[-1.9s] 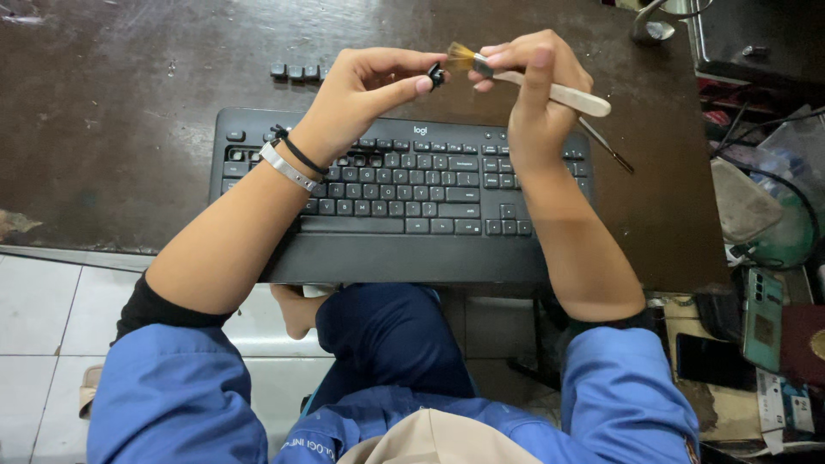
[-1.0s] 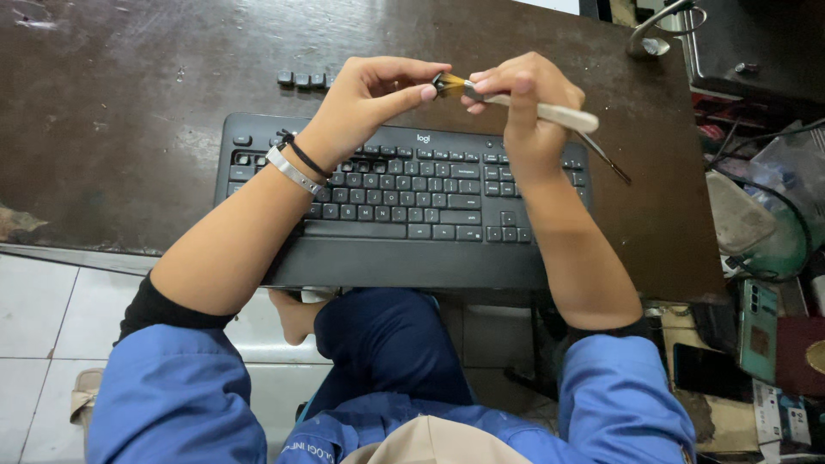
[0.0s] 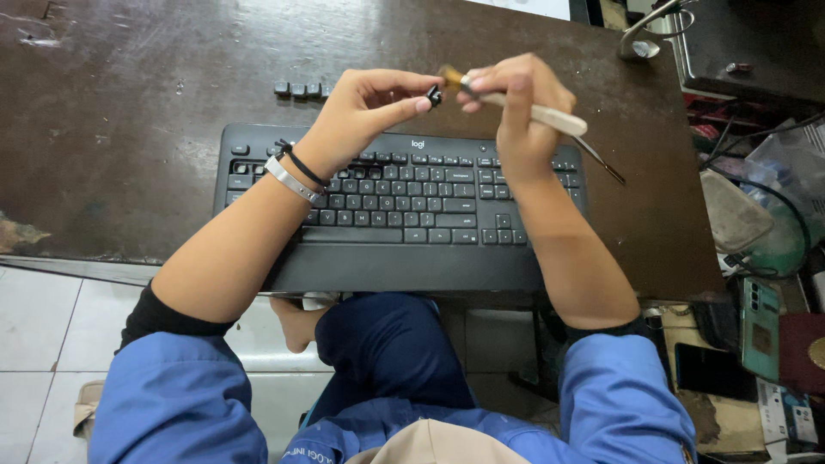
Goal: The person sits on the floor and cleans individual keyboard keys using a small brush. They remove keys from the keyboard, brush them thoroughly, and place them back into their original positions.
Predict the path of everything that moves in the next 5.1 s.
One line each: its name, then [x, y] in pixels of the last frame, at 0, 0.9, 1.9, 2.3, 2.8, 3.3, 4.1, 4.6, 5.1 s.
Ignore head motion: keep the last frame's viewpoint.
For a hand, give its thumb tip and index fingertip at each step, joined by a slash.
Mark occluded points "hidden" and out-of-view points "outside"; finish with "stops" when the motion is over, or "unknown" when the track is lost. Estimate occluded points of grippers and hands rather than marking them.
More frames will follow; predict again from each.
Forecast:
small brush with pale wooden handle: [513, 103] [505, 117] [514, 100] [485, 113] [480, 128] [488, 130] [514, 101] [497, 113] [491, 121]
black keycap: [433, 95] [430, 90] [422, 75] [428, 90] [423, 89] [427, 85] [427, 83] [431, 98] [432, 97]
left hand: [429, 106]/[440, 85] [425, 100]/[437, 78] [418, 84]/[431, 65] [424, 96]/[437, 87] [429, 100]/[433, 77] [428, 99]/[440, 67] [428, 102]/[437, 64] [430, 112]/[444, 79] [427, 108]/[439, 86]
right hand: [521, 77]/[475, 91] [513, 83]/[465, 103] [497, 64]/[460, 68] [435, 92]/[438, 78] [434, 91]/[439, 93] [444, 91]/[440, 87] [524, 80]/[469, 89] [495, 95]/[452, 107] [488, 99]/[449, 114]

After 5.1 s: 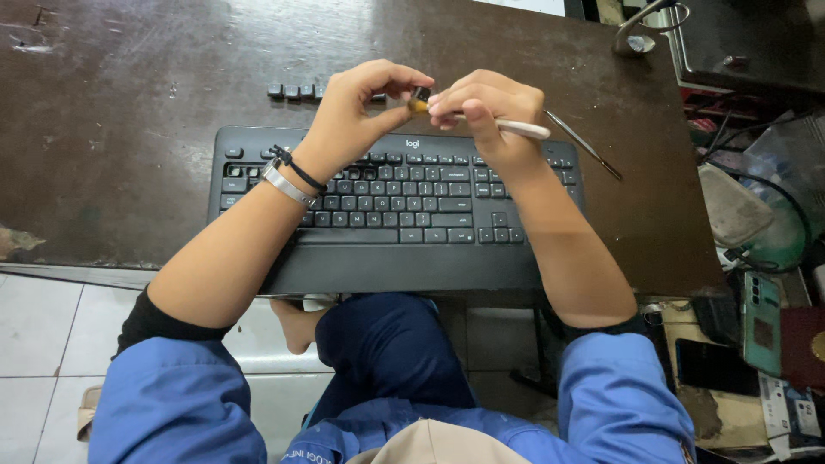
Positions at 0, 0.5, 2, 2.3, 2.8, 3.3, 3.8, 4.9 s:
small brush with pale wooden handle: [480, 120] [488, 110] [517, 87] [504, 95] [501, 94] [498, 98] [497, 96] [510, 103]
left hand: [417, 107]/[429, 84] [417, 108]/[430, 82] [422, 110]/[433, 76] [418, 105]/[428, 69] [419, 108]/[425, 74] [417, 106]/[417, 78] [424, 121]/[418, 100] [430, 130]/[416, 112]
right hand: [475, 98]/[439, 113] [484, 85]/[442, 105] [533, 38]/[468, 83] [517, 41]/[458, 96] [525, 53]/[459, 86] [513, 55]/[454, 93] [504, 56]/[451, 94] [526, 50]/[466, 112]

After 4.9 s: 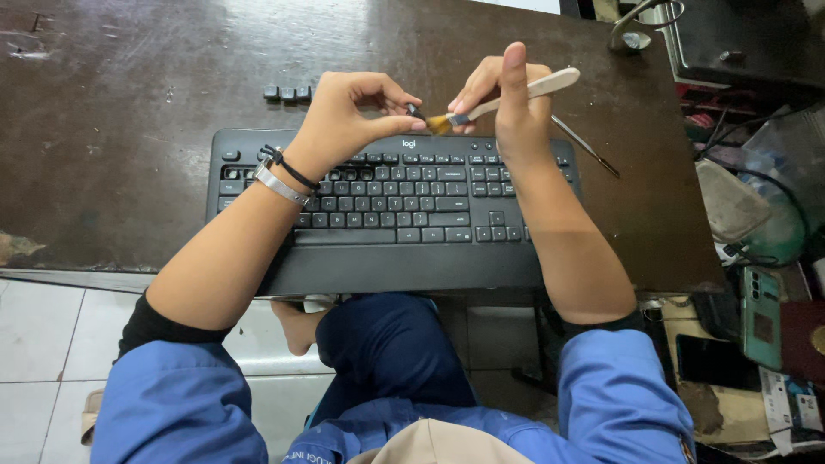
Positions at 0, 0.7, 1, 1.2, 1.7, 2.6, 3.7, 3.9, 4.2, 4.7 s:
small brush with pale wooden handle: [503, 102] [499, 94] [497, 95] [489, 106] [494, 103] [458, 109] [455, 113] [452, 113] [457, 110] [452, 119]
black keycap: [415, 112] [420, 107] [417, 104] [418, 103] [418, 107] [403, 84] [409, 92] stops
left hand: [425, 130]/[411, 113] [424, 124]/[425, 99] [423, 123]/[425, 97] [417, 118]/[426, 96] [423, 124]/[424, 101] [408, 98]/[408, 71] [405, 105]/[414, 56] [407, 100]/[413, 67] [398, 84]/[408, 63] [399, 87]/[404, 80]
right hand: [516, 49]/[459, 112] [504, 51]/[456, 94] [502, 53]/[454, 98] [491, 64]/[448, 105] [492, 65]/[450, 101] [410, 99]/[404, 80] [422, 100]/[412, 78] [420, 100]/[412, 82] [416, 99]/[407, 71] [417, 97]/[402, 79]

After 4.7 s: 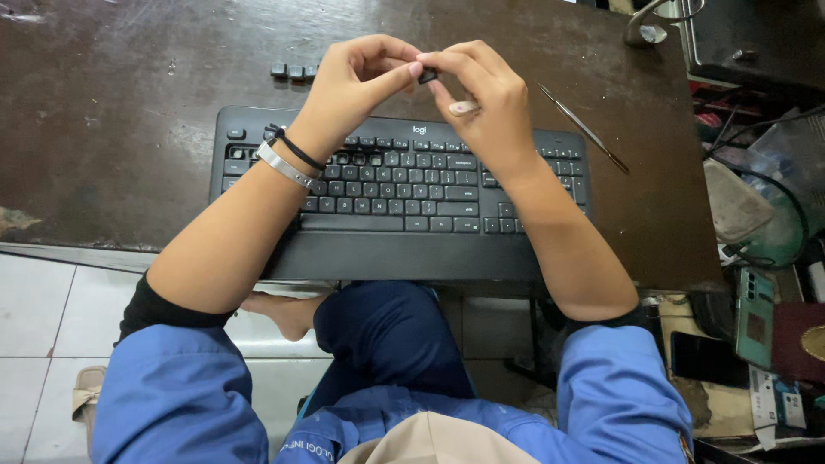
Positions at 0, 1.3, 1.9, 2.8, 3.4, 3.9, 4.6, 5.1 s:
small brush with pale wooden handle: [470, 106] [420, 142] [416, 156] [419, 151] [412, 153] [427, 150] [456, 96] [472, 77]
black keycap: [427, 75] [358, 164] [355, 166] [358, 154] [356, 152] [362, 146] [385, 152] [385, 152]
black keycap: hidden [384, 76] [384, 76] [384, 76] [384, 76] [384, 76] [384, 76] [390, 61]
left hand: [418, 70]/[422, 64] [355, 140]/[353, 134] [371, 159]/[370, 150] [376, 158]/[367, 157] [374, 158]/[363, 163] [371, 160]/[367, 161] [360, 82]/[354, 72] [402, 77]/[397, 58]
right hand: [436, 81]/[423, 61] [385, 158]/[379, 149] [382, 163]/[385, 151] [382, 160]/[388, 157] [381, 162]/[404, 162] [380, 163]/[396, 164] [430, 100]/[429, 100] [452, 67]/[446, 77]

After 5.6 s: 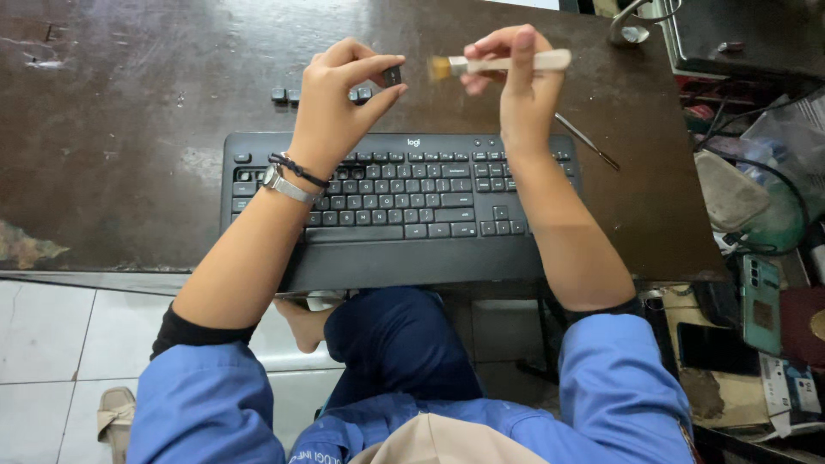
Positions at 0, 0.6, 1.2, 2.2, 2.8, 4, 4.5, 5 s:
small brush with pale wooden handle: [500, 63] [474, 93] [454, 113] [481, 91] [485, 89] [481, 104] [484, 114] [468, 116]
black keycap: [392, 76] [401, 90] [403, 88] [401, 86] [403, 90] [405, 91] [409, 97] [399, 93]
left hand: [405, 88]/[404, 65] [415, 99]/[412, 74] [407, 97]/[414, 73] [418, 102]/[410, 76] [419, 100]/[413, 76] [422, 100]/[412, 81] [424, 113]/[418, 92] [414, 105]/[413, 82]
right hand: [523, 38]/[477, 53] [477, 75]/[446, 91] [476, 104]/[435, 113] [499, 78]/[457, 92] [498, 70]/[461, 92] [493, 99]/[459, 103] [504, 114]/[469, 116] [490, 113]/[450, 117]

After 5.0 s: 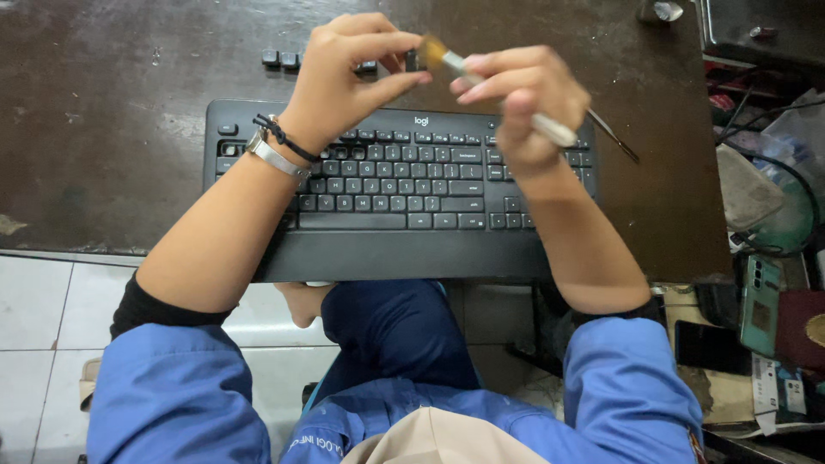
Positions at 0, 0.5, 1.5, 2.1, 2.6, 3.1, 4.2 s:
small brush with pale wooden handle: [498, 94] [485, 92] [493, 91] [501, 74] [524, 52] [547, 48] [545, 61]
black keycap: [414, 61] [411, 59] [438, 78] [441, 60] [434, 61] [434, 59] [429, 52]
left hand: [430, 76]/[431, 48] [420, 71]/[424, 51] [445, 89]/[450, 63] [443, 73]/[447, 43] [438, 79]/[440, 47] [437, 76]/[437, 44] [432, 69]/[434, 36]
right hand: [529, 92]/[473, 93] [519, 82]/[465, 88] [443, 79]/[433, 67] [480, 41]/[465, 45] [567, 14]/[518, 48] [599, 13]/[539, 47] [596, 22]/[533, 64]

